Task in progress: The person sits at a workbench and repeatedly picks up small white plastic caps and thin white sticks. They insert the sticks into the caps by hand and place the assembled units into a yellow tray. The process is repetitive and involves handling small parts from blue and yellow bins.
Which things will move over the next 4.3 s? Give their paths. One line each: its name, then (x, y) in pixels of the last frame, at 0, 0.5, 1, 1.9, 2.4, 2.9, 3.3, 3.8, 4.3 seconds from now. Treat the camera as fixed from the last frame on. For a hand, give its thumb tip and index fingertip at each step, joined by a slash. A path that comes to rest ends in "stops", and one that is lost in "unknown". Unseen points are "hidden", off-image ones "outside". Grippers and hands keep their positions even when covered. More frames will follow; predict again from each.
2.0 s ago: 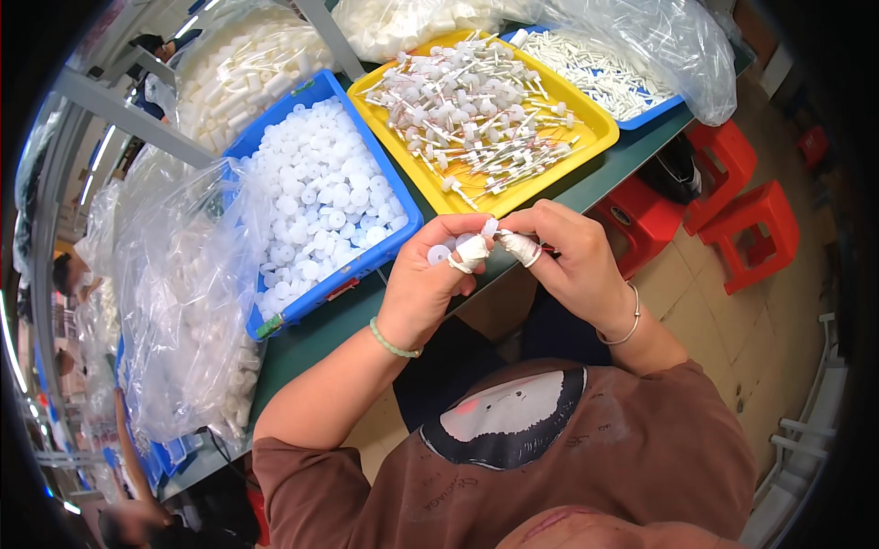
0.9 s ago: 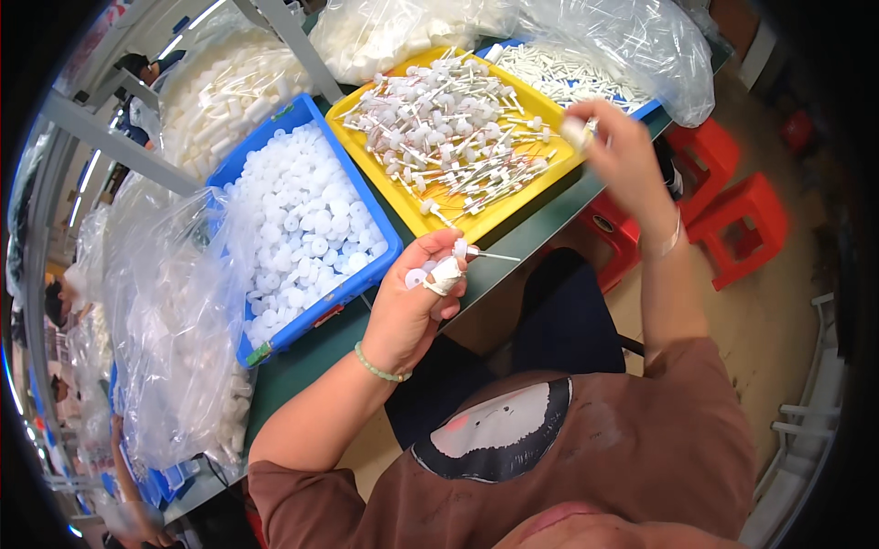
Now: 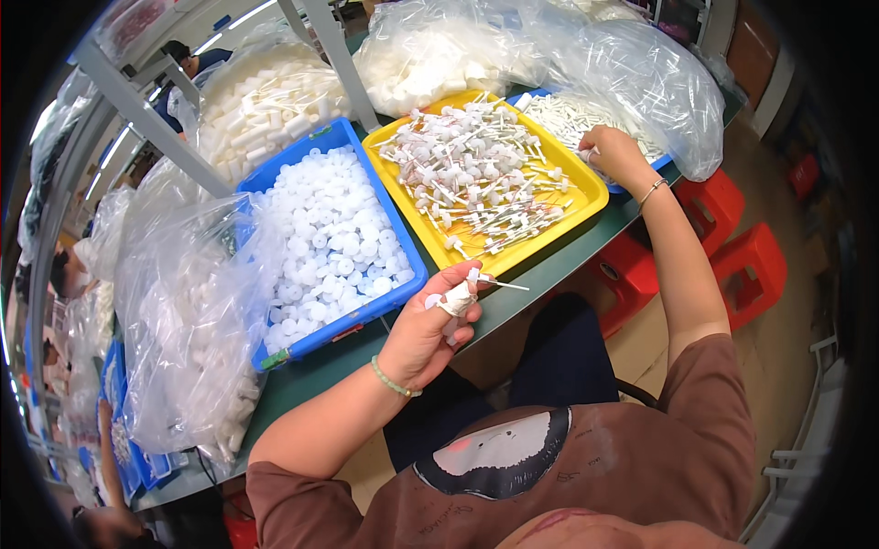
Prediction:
handful of white plastic caps: (445, 307) (441, 307) (441, 309) (447, 308) (463, 318) (459, 317) (452, 316) (455, 315) (459, 317)
left hand: (467, 284)/(476, 266) (461, 286)/(467, 263) (466, 285)/(471, 266) (475, 293)/(479, 267) (448, 279)/(483, 279) (443, 273)/(474, 288) (447, 275)/(468, 280) (448, 271)/(471, 277) (463, 287)/(477, 269)
right hand: (589, 151)/(584, 148) (576, 196)/(562, 181) (542, 298)/(534, 280) (518, 295)/(510, 280) (511, 124)/(508, 124) (520, 279)/(511, 269) (478, 297)/(483, 279) (481, 304)/(483, 287) (484, 301)/(489, 281)

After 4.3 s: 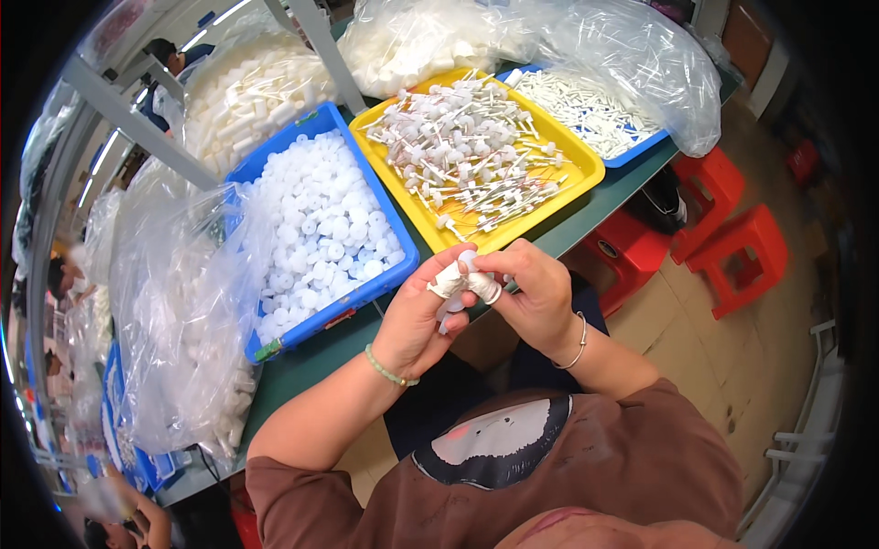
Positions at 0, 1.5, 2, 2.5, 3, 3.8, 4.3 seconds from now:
left hand: (456, 267)/(470, 248) (468, 272)/(481, 259) (468, 271)/(478, 256) (469, 273)/(477, 261) (472, 272)/(479, 265) (460, 263)/(470, 255) (451, 260)/(462, 252)
right hand: (479, 281)/(483, 260) (495, 293)/(501, 271) (500, 284)/(502, 265) (500, 285)/(502, 275) (487, 286)/(493, 268) (607, 125)/(598, 120) (528, 277)/(520, 264)

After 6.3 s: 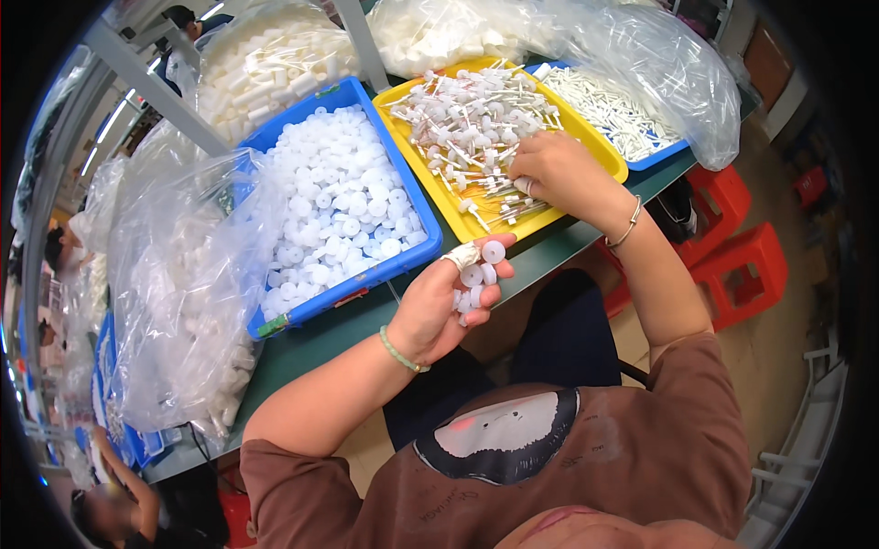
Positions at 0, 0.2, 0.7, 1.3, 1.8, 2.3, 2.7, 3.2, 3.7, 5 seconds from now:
thin white stick with wires: hidden (537, 167) (566, 249) (562, 251) (556, 262) (552, 260) (555, 268) (541, 264) (532, 256) (516, 265)
right hand: (528, 177)/(520, 172) (530, 167)/(526, 160) (545, 265)/(555, 238) (546, 268)/(553, 242) (538, 280)/(551, 252) (530, 273)/(547, 249) (530, 284)/(547, 257) (523, 274)/(537, 252) (528, 267)/(516, 238) (505, 277)/(515, 254)

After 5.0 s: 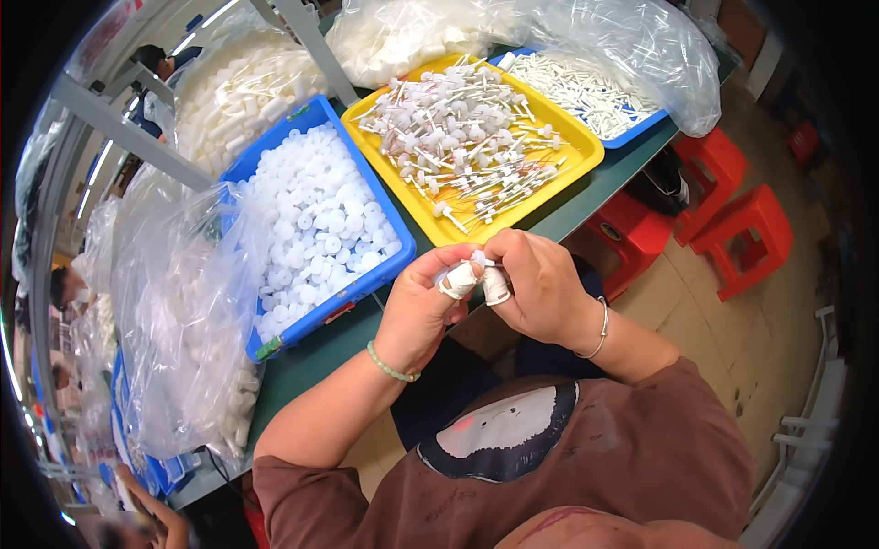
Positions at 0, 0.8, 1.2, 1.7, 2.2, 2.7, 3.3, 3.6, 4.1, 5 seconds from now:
thin white stick with wires: (492, 264) (490, 251) (492, 248) (494, 252) (488, 248) (486, 246) hidden hidden hidden hidden
left hand: (472, 265)/(479, 254) (455, 255)/(463, 241) (448, 250)/(458, 238) (459, 256)/(462, 245) (458, 255)/(466, 238) (461, 259)/(464, 236) (465, 264)/(480, 248) (454, 259)/(480, 256) (440, 244)/(478, 252) (438, 243)/(461, 227)
right hand: (482, 278)/(488, 253) (594, 115)/(586, 101) (534, 256)/(522, 240) (530, 262)/(520, 248) (513, 254)/(511, 238) (507, 247)/(503, 227) (492, 80)/(474, 65) (525, 181)/(504, 171) (500, 179)/(489, 173) (491, 266)/(494, 254)

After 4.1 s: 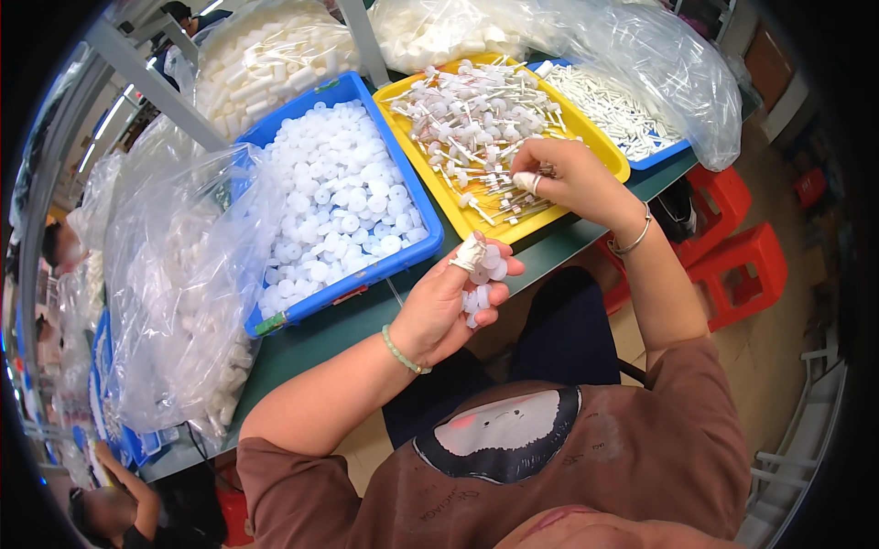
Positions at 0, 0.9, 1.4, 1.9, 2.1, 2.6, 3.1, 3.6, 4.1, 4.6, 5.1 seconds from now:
handful of white plastic caps: (481, 284) (469, 283) (468, 280) (469, 284) (469, 285) (467, 285) (467, 285) (470, 288) (467, 273) stops
left hand: (469, 236)/(504, 250) (468, 234)/(489, 222) (471, 236)/(489, 224) (472, 237)/(491, 225) (476, 241)/(491, 225) (479, 243)/(487, 219) (481, 244)/(485, 214) (483, 243)/(490, 214) (496, 259)/(502, 233) (494, 263)/(501, 245) (484, 251)/(491, 240)
right hand: (531, 182)/(521, 174) (517, 265)/(522, 253) (514, 262)/(514, 262) (518, 252)/(510, 261) (525, 246)/(520, 252) (518, 257)/(529, 240) (517, 260)/(527, 243) (506, 261)/(514, 246) (523, 265)/(522, 251) (523, 269)/(525, 257) (605, 154)/(602, 142)

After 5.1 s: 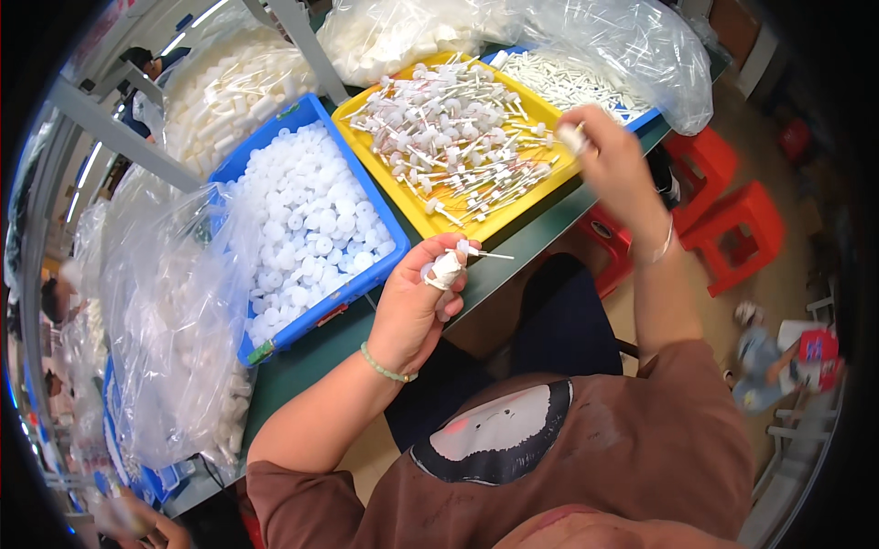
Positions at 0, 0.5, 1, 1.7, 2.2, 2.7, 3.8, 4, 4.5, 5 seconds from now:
handful of white plastic caps: (437, 281) (443, 288) (441, 290) (439, 274) (462, 297) (461, 300) (454, 289) stops
thin white stick with wires: (488, 254) (491, 249) (488, 252) (487, 251) (466, 94) hidden hidden hidden hidden hidden
thin white stick with wires: hidden hidden hidden hidden hidden hidden (457, 121) (445, 129) (439, 136) (463, 206)
left hand: (456, 255)/(463, 242) (457, 253)/(462, 236) (455, 254)/(458, 236) (462, 258)/(467, 237) (469, 271)/(489, 251) (469, 261)/(495, 248) (461, 252)/(476, 229) stops
right hand: (571, 139)/(566, 127) (593, 111)/(585, 101) (526, 265)/(514, 248) (507, 260)/(501, 245) (489, 102)/(473, 88) (489, 177)/(476, 169) (468, 127)/(457, 127) (454, 131)/(446, 132) (450, 140)/(443, 144) (477, 208)/(474, 203)

